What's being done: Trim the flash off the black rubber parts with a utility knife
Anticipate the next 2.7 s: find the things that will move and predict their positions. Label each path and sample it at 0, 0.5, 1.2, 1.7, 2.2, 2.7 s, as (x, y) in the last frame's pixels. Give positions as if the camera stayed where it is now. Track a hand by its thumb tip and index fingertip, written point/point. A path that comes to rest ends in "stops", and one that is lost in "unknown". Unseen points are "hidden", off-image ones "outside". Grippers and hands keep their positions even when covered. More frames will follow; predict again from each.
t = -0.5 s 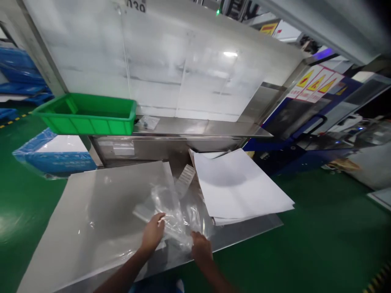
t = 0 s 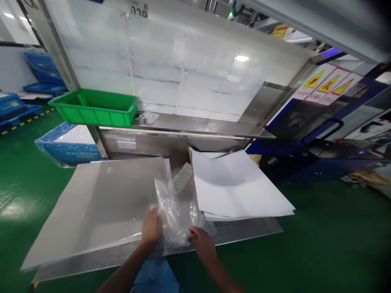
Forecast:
clear plastic bag: (172, 213) (169, 226) (73, 225) outside outside hidden
left hand: (159, 219)/(159, 209) (156, 218)/(161, 210) (27, 189)/(46, 178) outside outside unknown
right hand: (193, 237)/(189, 232) (192, 227)/(189, 225) (101, 242)/(114, 243) outside unknown

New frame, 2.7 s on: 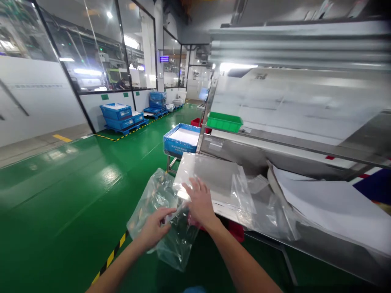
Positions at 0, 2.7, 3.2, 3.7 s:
clear plastic bag: (161, 216) hidden (245, 219) (235, 226)

